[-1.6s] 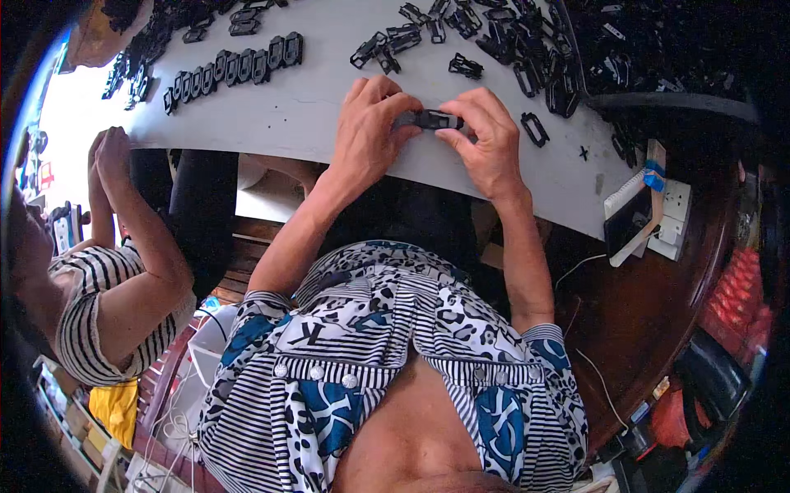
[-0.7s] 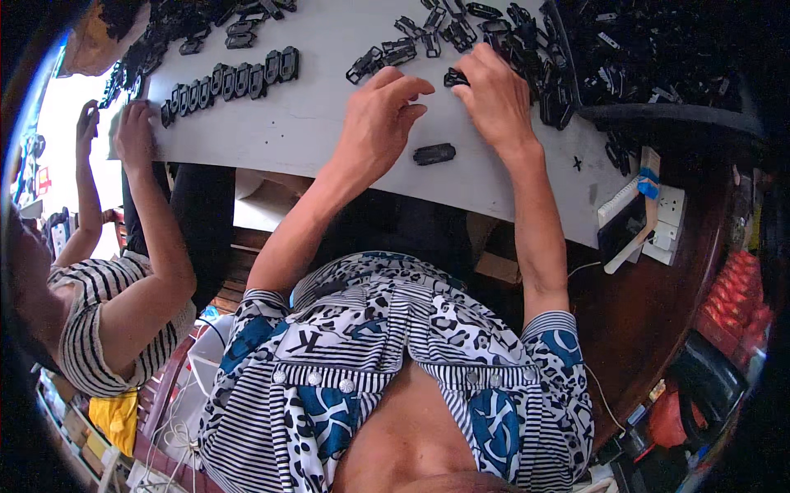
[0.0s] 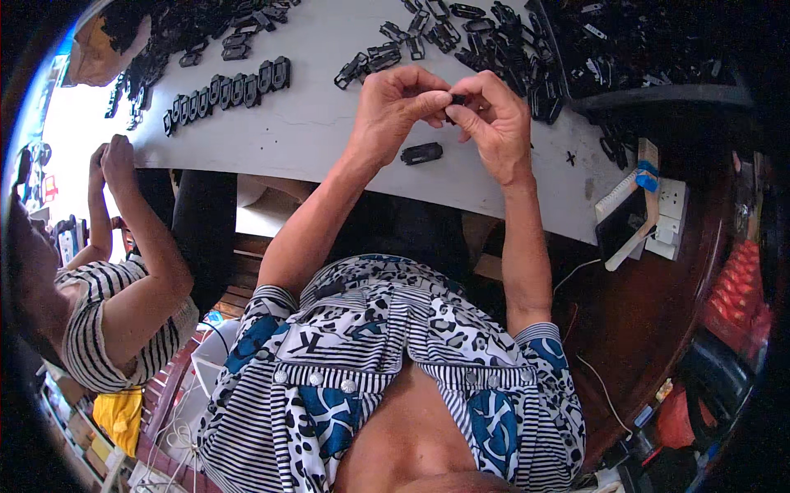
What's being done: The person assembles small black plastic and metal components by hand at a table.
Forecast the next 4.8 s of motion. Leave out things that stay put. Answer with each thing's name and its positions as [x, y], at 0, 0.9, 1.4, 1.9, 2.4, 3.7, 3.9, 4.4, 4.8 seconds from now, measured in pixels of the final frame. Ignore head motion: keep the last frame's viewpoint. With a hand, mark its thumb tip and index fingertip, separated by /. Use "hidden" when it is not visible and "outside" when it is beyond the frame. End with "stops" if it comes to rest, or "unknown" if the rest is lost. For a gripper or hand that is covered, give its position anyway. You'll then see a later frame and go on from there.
black plastic buckle: hidden [509, 133] [445, 98] [440, 109] [419, 122] [427, 129] stops
black plastic buckle: hidden hidden hidden hidden hidden [468, 58] [477, 51] [464, 68] [447, 93]
metal clip frame: [454, 106] [436, 109] [427, 109] [419, 108] hidden hidden hidden hidden hidden
metal clip frame: hidden hidden hidden hidden hidden [449, 104] [450, 104] [443, 93] [427, 90]
left hand: [448, 96]/[447, 90] [439, 103]/[446, 82] [445, 87]/[438, 84] [418, 121]/[419, 95] [406, 129]/[418, 100] [397, 78]/[406, 56] [440, 107]/[449, 88] [452, 68]/[451, 56] [420, 101]/[427, 77]
right hand: [445, 105]/[456, 96] [506, 140]/[516, 123] [450, 108]/[451, 82] [437, 119]/[445, 99] [432, 136]/[443, 125] [466, 71]/[474, 63] [468, 57]/[473, 45] [460, 75]/[462, 45] [447, 104]/[451, 81]

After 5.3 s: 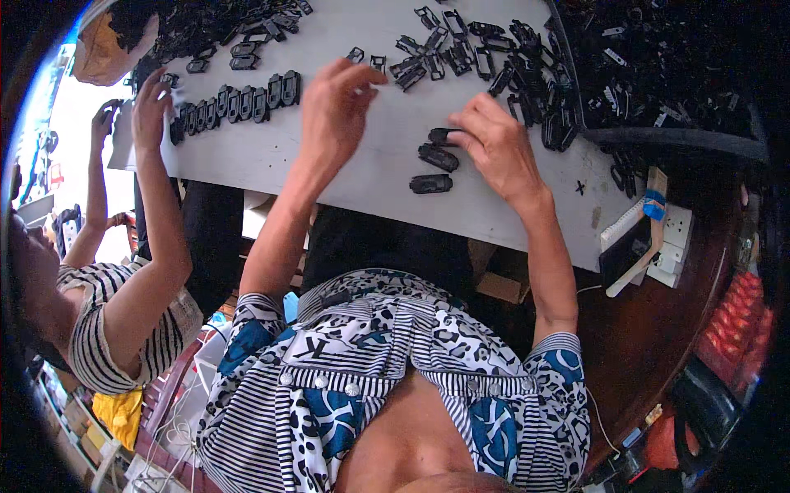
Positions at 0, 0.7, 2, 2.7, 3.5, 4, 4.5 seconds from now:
black plastic buckle: [438, 157] [438, 157] [438, 157] [438, 157] [444, 181] stops
black plastic buckle: hidden [482, 55] [481, 77] [463, 97] [446, 142] [466, 154] [466, 154]
black plastic buckle: hidden hidden hidden hidden hidden [502, 64] [485, 76]
metal clip frame: hidden hidden [425, 74] [437, 93] hidden hidden hidden
left hand: [372, 96]/[378, 76] [377, 76]/[375, 62] [417, 83]/[424, 62] [438, 107]/[443, 80] [409, 195]/[434, 164] [397, 110]/[409, 86] [410, 187]/[438, 149]
right hand: [456, 142]/[457, 126] [488, 59]/[485, 37] [480, 91]/[489, 69] [466, 111]/[467, 87] [461, 135]/[460, 118] [497, 69]/[504, 58] [483, 78]/[475, 57]

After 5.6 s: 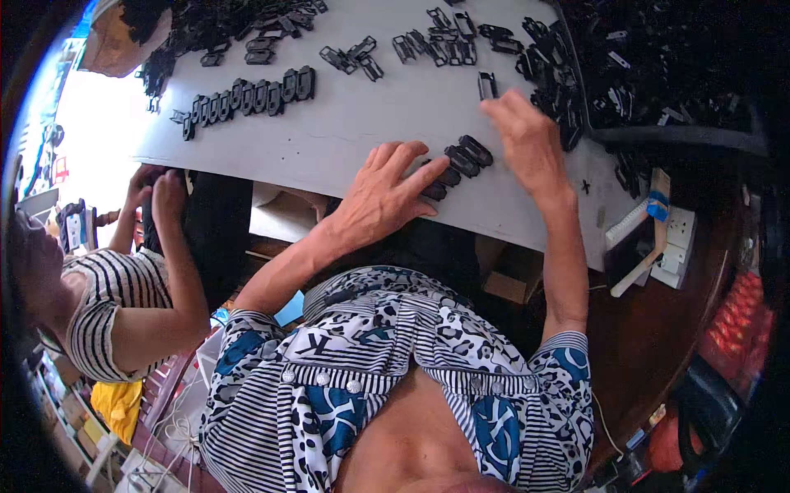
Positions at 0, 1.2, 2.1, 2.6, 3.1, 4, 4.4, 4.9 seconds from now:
black plastic buckle: [486, 86] [477, 90] [493, 96] [481, 91] [463, 73] [484, 100] [500, 137] [500, 137]
black plastic buckle: hidden hidden hidden hidden hidden hidden [545, 119] [513, 101]
metal clip frame: hidden hidden hidden hidden hidden hidden [398, 58] [453, 86]
left hand: [423, 199]/[450, 163] [446, 109]/[454, 86] [427, 99]/[440, 76] [466, 83]/[473, 71] [450, 80]/[444, 67] [408, 93]/[422, 74] [384, 58]/[399, 45] [445, 90]/[452, 74]
right hand: [498, 120]/[488, 106] [483, 78]/[481, 74] [501, 108]/[494, 85] [469, 96]/[475, 87] [456, 92]/[464, 67] [486, 113]/[495, 103] [539, 125]/[543, 111] [526, 107]/[526, 101]

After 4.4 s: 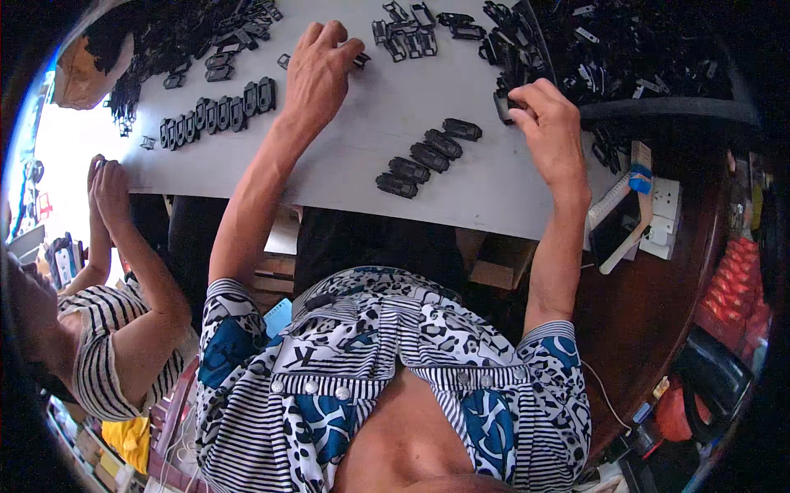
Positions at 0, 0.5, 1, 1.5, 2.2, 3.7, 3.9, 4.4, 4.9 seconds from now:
black plastic buckle: [513, 105] [480, 90] [489, 81] [492, 74] [451, 86] [459, 121] stops
metal clip frame: [358, 59] [416, 82] [430, 71] [441, 79] [428, 84] hidden hidden hidden hidden
metal clip frame: hidden hidden hidden hidden hidden [380, 41] [378, 45] [435, 75] [438, 74]
left hand: [343, 61]/[358, 46] [409, 86]/[413, 70] [437, 83]/[431, 67] [445, 90]/[451, 73] [429, 100]/[434, 71] [357, 35]/[379, 25] [366, 50]/[374, 35] [428, 78]/[435, 60] [421, 37]/[427, 26]
right hand: [508, 111]/[510, 97] [494, 95]/[492, 89] [497, 74]/[477, 53] [480, 86]/[485, 65] [452, 100]/[447, 76] [486, 44]/[495, 41] [494, 30]/[500, 27] [498, 41]/[494, 26] [470, 53]/[466, 47]

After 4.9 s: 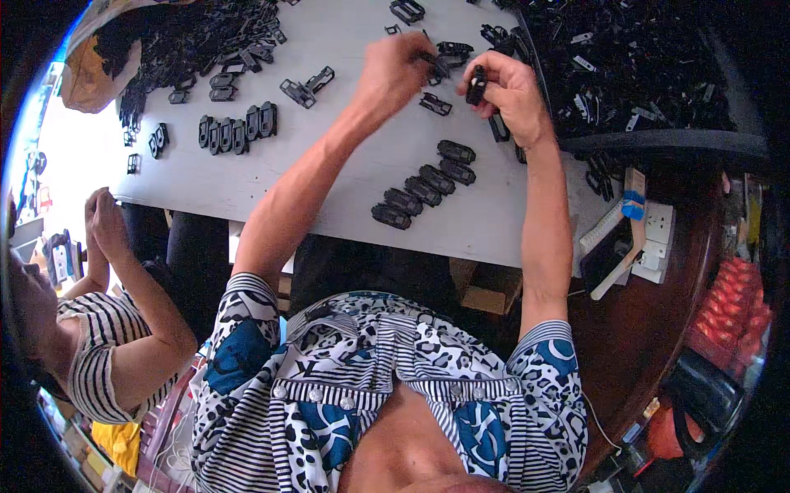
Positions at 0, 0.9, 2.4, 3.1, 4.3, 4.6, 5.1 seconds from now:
black plastic buckle: [404, 202] [404, 202] [404, 202] [404, 202] [380, 199] [341, 189] [230, 186]
black plastic buckle: [422, 191] [422, 191] [422, 191] [422, 191] [396, 192] [355, 180] [238, 180]
black plastic buckle: [437, 179] [437, 179] [437, 179] [437, 179] [416, 193] [374, 183] [254, 178]
black plastic buckle: [457, 171] [457, 171] [457, 171] [457, 171] [427, 198] [386, 189] [262, 179]
black plastic buckle: [456, 152] [456, 152] [456, 152] [456, 152] [451, 173] [415, 171] [284, 164]
black plastic buckle: [476, 85] [449, 77] [470, 106] [454, 110] [461, 162] [431, 161] [348, 152]
left hand: [423, 65]/[429, 54] [438, 80]/[436, 66] [434, 110]/[442, 94] [430, 122]/[438, 95] [394, 226]/[400, 203] [373, 214]/[362, 190] [268, 192]/[246, 175]
right hand: [470, 84]/[466, 78] [451, 89]/[453, 70] [470, 115]/[475, 94] [465, 118]/[467, 105] [451, 181]/[451, 141] [415, 173]/[427, 136] [292, 164]/[303, 127]

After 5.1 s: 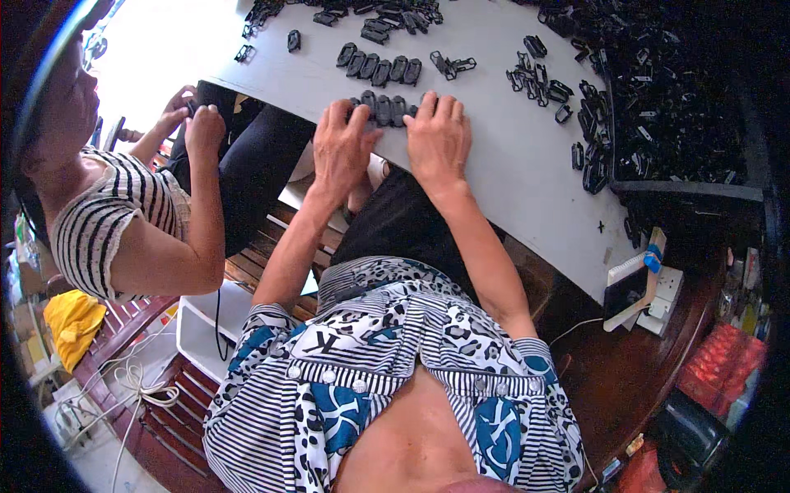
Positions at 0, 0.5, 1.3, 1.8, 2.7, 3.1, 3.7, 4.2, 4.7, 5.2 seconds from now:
black plastic buckle: [354, 107] [340, 86] stops
black plastic buckle: [368, 105] [356, 90] stops
black plastic buckle: [383, 110] [369, 93] stops
black plastic buckle: [412, 112] [400, 93] stops
black plastic buckle: [475, 125] [414, 96] stops
black plastic buckle: hidden hidden hidden [501, 141] [512, 157] [500, 156] [514, 169] stops
black plastic buckle: [563, 115] [563, 115] [563, 115] [563, 115] [563, 115] [563, 115] [563, 115] [563, 116] [545, 134] [552, 146]
metal clip frame: hidden hidden [513, 114] [553, 127] stops
metal clip frame: hidden hidden [540, 131] [560, 138] [560, 138] [560, 138] [557, 139] [511, 123] [521, 136] [517, 137]
left hand: [376, 132]/[367, 109] [333, 109]/[329, 88] [490, 120]/[489, 108] [497, 145]/[497, 137] [494, 165]/[505, 144] [495, 170]/[507, 147] [528, 134]/[544, 130] [510, 129]/[513, 116] [528, 131]/[532, 121] [519, 132]/[521, 123]
right hand: [407, 120]/[433, 94] [445, 73]/[449, 61] [547, 138]/[545, 127] [505, 137]/[506, 124] [517, 170]/[525, 153] [510, 168]/[518, 161] [565, 149]/[559, 139] [553, 114]/[559, 109] [548, 136]/[554, 129] [538, 155]/[553, 137]

